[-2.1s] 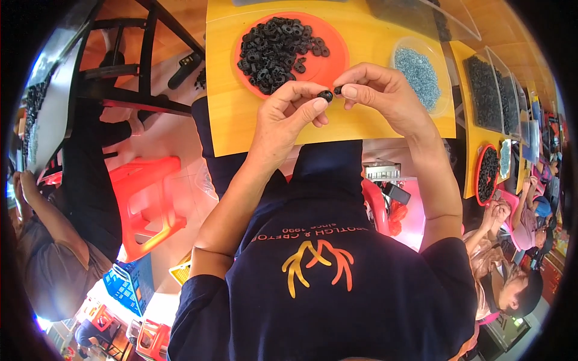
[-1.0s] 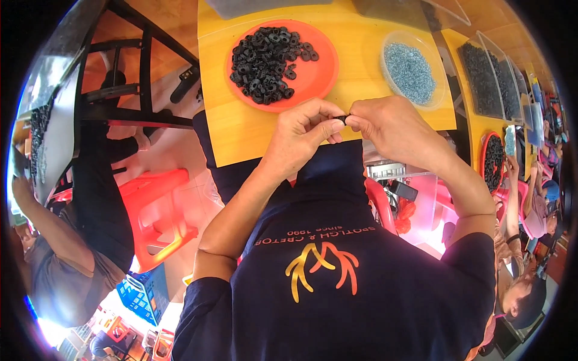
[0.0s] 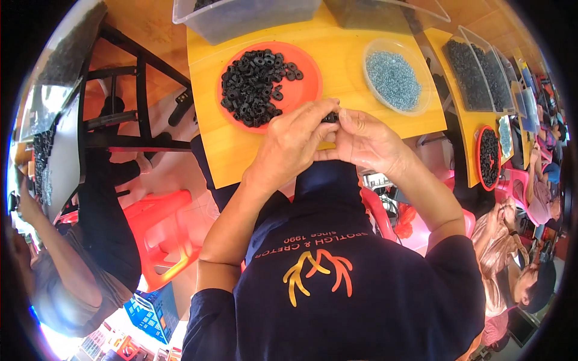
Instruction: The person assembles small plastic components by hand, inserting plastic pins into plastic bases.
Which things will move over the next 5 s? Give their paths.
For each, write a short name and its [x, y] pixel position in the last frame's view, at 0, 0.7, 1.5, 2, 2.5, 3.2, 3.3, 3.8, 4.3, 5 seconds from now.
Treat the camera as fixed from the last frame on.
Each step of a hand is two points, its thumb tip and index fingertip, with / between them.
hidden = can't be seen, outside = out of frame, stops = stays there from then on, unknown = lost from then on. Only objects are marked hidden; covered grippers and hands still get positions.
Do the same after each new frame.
black plastic base: hidden hidden hidden [282, 97] [291, 98] [309, 125] [312, 131] [318, 131] [320, 134] [336, 116]
left hand: [329, 127]/[332, 102] outside [278, 144]/[279, 131] [293, 145]/[295, 134] [284, 132]/[285, 120] [310, 132]/[308, 118] [314, 135]/[312, 122] [315, 136]/[315, 127] [317, 139]/[318, 130] [333, 123]/[331, 113]
right hand: [349, 110]/[328, 114] [352, 106]/[337, 108] [288, 101]/[291, 94] [286, 102]/[285, 94] [296, 104]/[294, 88] [321, 133]/[321, 125] [326, 138]/[323, 129] [402, 87]/[401, 83] [393, 89]/[392, 83] [356, 108]/[345, 103]

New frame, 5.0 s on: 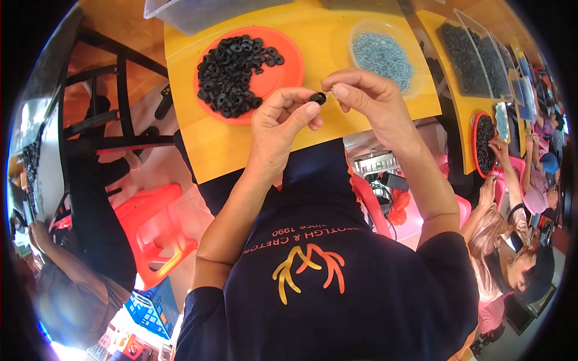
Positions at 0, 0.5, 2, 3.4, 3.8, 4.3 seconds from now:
black plastic base: [318, 98] hidden [273, 125] [299, 130] [303, 130] [315, 138]
small metal spring: [329, 93] [301, 103] [275, 124] hidden hidden hidden
black plastic pin: hidden hidden [277, 76] [305, 127] [308, 130] [321, 139]
right hand: [339, 88]/[327, 84] [311, 110]/[303, 97] [278, 81]/[280, 75] [307, 129]/[318, 126] [312, 124]/[321, 129] [325, 145]/[336, 149]

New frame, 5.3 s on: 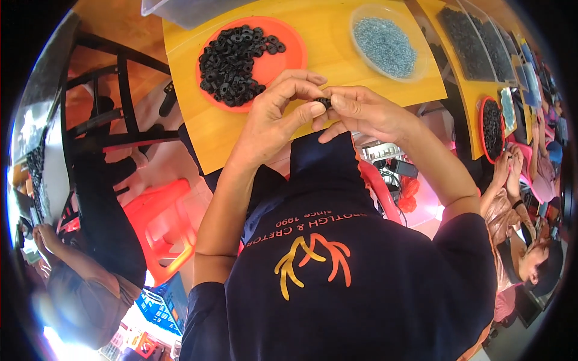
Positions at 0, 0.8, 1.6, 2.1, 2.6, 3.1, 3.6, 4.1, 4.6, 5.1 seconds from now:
black plastic base: [322, 103] [316, 84] hidden hidden hidden hidden hidden hidden hidden hidden
black plastic pin: [328, 102] [324, 82] hidden hidden hidden hidden hidden hidden hidden hidden
black plastic base: hidden hidden hidden hidden hidden hidden hidden [314, 46] [312, 60] [315, 70]
small metal spring: hidden hidden hidden hidden [401, 56] [398, 57] [411, 43] [354, 50] [328, 58] [319, 68]
left hand: [323, 110]/[323, 99] [318, 92]/[324, 73] [312, 114]/[316, 100] [320, 121]/[323, 111] [339, 107]/[343, 99] [275, 51]/[278, 39] [275, 45]/[276, 38] [304, 42]/[314, 30] [315, 69]/[308, 53] [315, 78]/[309, 66]
right hand: [332, 97]/[308, 114] [339, 84]/[307, 97] [405, 69]/[401, 61] [405, 71]/[404, 62] [409, 61]/[407, 59] [408, 53]/[404, 50] [420, 47]/[409, 38] [365, 54]/[357, 44] [340, 58]/[329, 50] [329, 74]/[323, 52]

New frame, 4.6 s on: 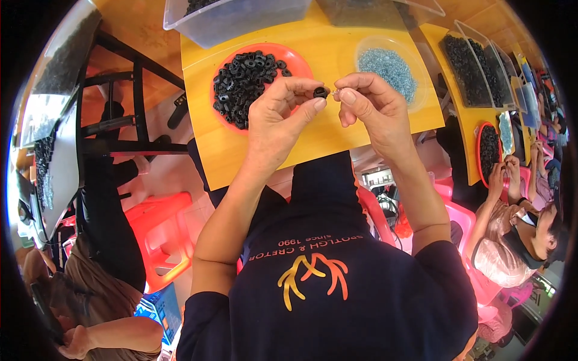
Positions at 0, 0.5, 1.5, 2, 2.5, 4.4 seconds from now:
black plastic base: [320, 93] [322, 102] [288, 143] [286, 146] [286, 147] [292, 124]
small metal spring: [334, 92] [326, 100] [290, 143] [287, 145] [289, 146] hidden
left hand: [322, 102]/[317, 85] [322, 110]/[317, 98] [289, 151]/[284, 140] [284, 152]/[282, 143] [286, 153]/[282, 144] [293, 131]/[288, 121]
right hand: [345, 93]/[336, 84] [334, 107]/[330, 86] [287, 90]/[277, 89] [284, 98]/[269, 95] [287, 92]/[280, 89] [299, 115]/[296, 114]

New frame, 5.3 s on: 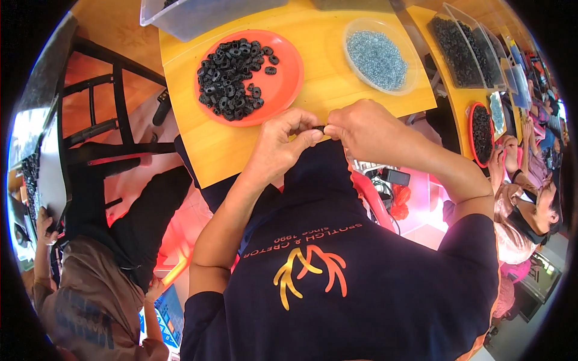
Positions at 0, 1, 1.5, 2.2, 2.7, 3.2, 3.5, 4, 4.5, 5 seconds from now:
black plastic base: [319, 129] [312, 117] [324, 112] hidden hidden hidden hidden hidden hidden hidden
black plastic pin: [324, 128] [323, 115] hidden hidden hidden hidden hidden hidden hidden hidden
left hand: [318, 135]/[316, 127] [316, 126]/[321, 106] [319, 120]/[323, 95] [223, 25]/outside [306, 130]/[310, 116] [300, 127]/[304, 116] stops
right hand: [328, 131]/[341, 129] [333, 105]/[303, 113] [338, 102]/[306, 105] [384, 72]/[382, 67] [395, 74]/[399, 71] [400, 73]/[403, 71] [394, 79]/[395, 73] [398, 78]/[390, 72] [401, 83]/[399, 75] [405, 80]/[402, 73]

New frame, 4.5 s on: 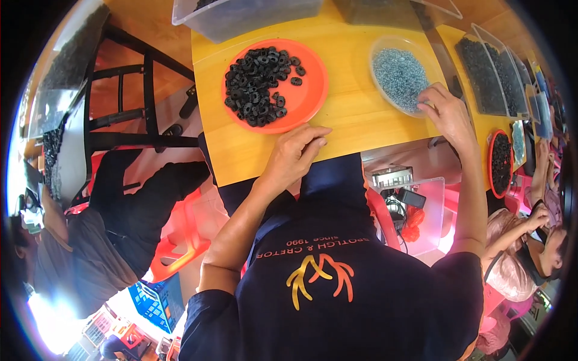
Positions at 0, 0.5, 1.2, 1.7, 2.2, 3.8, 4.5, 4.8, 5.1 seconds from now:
small metal springs: hidden hidden hidden hidden [419, 93] [419, 84] [431, 81] [424, 79] [413, 75]
left hand: [320, 141]/[326, 131] [319, 140]/[324, 131] [319, 141]/[324, 132] [320, 142]/[324, 133] [321, 141]/[326, 132] [418, 78]/[415, 78] [418, 71]/[416, 79] [415, 76]/[411, 77] [411, 78]/[408, 73]
right hand: [424, 106]/[423, 98] [429, 103]/[427, 96] [422, 110]/[423, 105] [418, 107]/[421, 102] [422, 96]/[422, 89] [424, 91]/[424, 84] [435, 84]/[432, 76] [428, 84]/[427, 76] [419, 78]/[418, 72]

